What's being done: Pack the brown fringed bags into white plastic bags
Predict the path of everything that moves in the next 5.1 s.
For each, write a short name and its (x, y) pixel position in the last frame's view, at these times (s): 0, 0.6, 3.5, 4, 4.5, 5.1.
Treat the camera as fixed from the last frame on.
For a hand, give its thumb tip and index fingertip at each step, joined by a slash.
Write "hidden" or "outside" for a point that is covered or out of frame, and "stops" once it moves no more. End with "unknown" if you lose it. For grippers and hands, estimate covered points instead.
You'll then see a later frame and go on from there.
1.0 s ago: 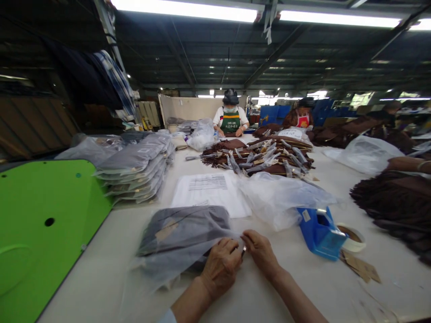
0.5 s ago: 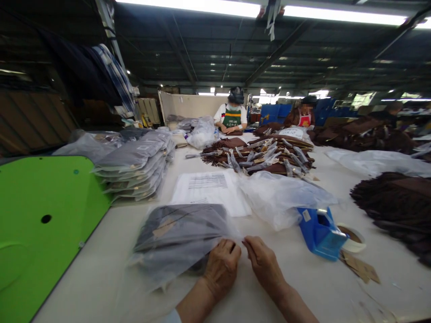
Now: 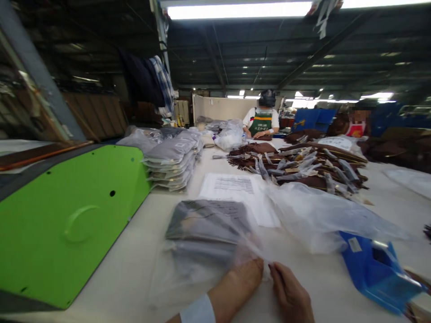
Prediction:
left hand: (257, 278)/(264, 268) (194, 273)/(208, 256) (193, 275)/(205, 258) (189, 320)/(198, 303) (176, 267)/(182, 259) (146, 268)/(162, 258)
right hand: (272, 273)/(269, 266) (256, 258)/(255, 246) unknown

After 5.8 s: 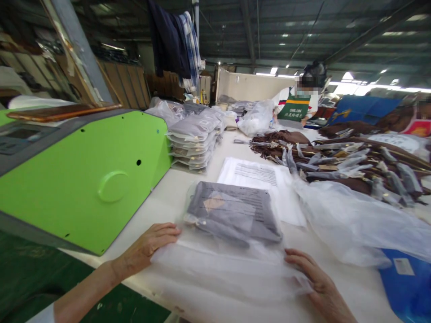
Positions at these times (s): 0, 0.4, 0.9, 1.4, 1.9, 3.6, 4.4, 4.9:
brown fringed bag with paper tag: (234, 213) (234, 213) (234, 213) (234, 213) (234, 213) (234, 213) (235, 227) (234, 228)
left hand: (166, 250)/(178, 242) (156, 249)/(177, 244) (213, 234)/(227, 224) (215, 239)/(228, 231) (187, 243)/(197, 240) (171, 239)/(173, 241) (182, 213)/(174, 225) (183, 214)/(180, 222)
right hand: (292, 273)/(284, 263) (298, 294)/(297, 276) (305, 297)/(302, 295) unknown

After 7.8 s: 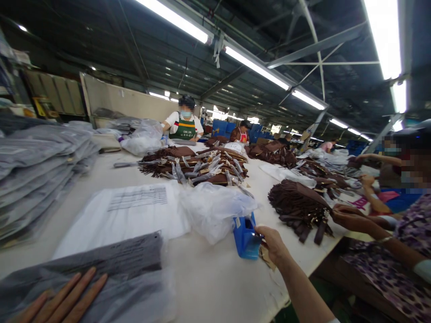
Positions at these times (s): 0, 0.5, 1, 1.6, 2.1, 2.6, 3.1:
strip of clear tape: (255, 233) (256, 251) (248, 258) (147, 282) (134, 273) (155, 255) hidden
right hand: (254, 223)/(255, 231) (260, 249)/(256, 253) (246, 259)/(246, 264) (147, 290)/(156, 299) (144, 273)/(145, 284) (157, 251)/(163, 250) outside/(120, 308)

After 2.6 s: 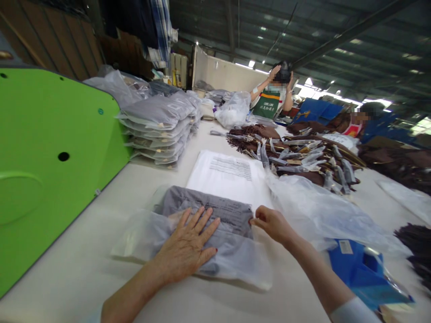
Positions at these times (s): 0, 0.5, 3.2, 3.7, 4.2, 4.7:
translucent white plastic bag: (200, 237) (203, 240) hidden hidden (191, 238) (183, 231)
strip of clear tape: hidden hidden (386, 307) (392, 321) (216, 248) (154, 224)
right hand: (251, 222)/(256, 225) (223, 275)/(227, 250) (391, 306)/(378, 308) (376, 309)/outside (207, 249)/(214, 258) (158, 221)/(162, 226)

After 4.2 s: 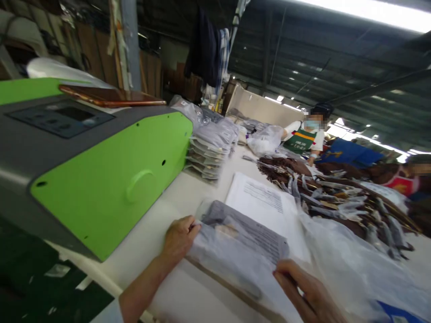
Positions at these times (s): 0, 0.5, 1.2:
translucent white plastic bag: (237, 254) (230, 245) (238, 246)
strip of clear tape: (274, 270) (211, 230) (222, 223)
right hand: (268, 268)/(270, 279) (215, 229)/(218, 235) (224, 218)/(226, 220)

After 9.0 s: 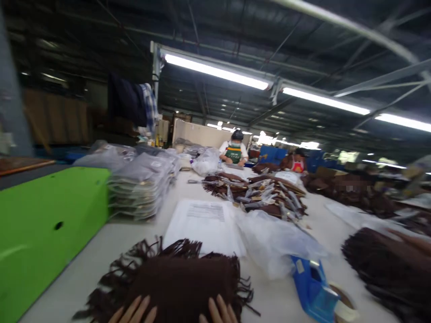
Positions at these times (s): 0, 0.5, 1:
brown fringed bag with gold zipper: hidden (183, 280) (197, 287)

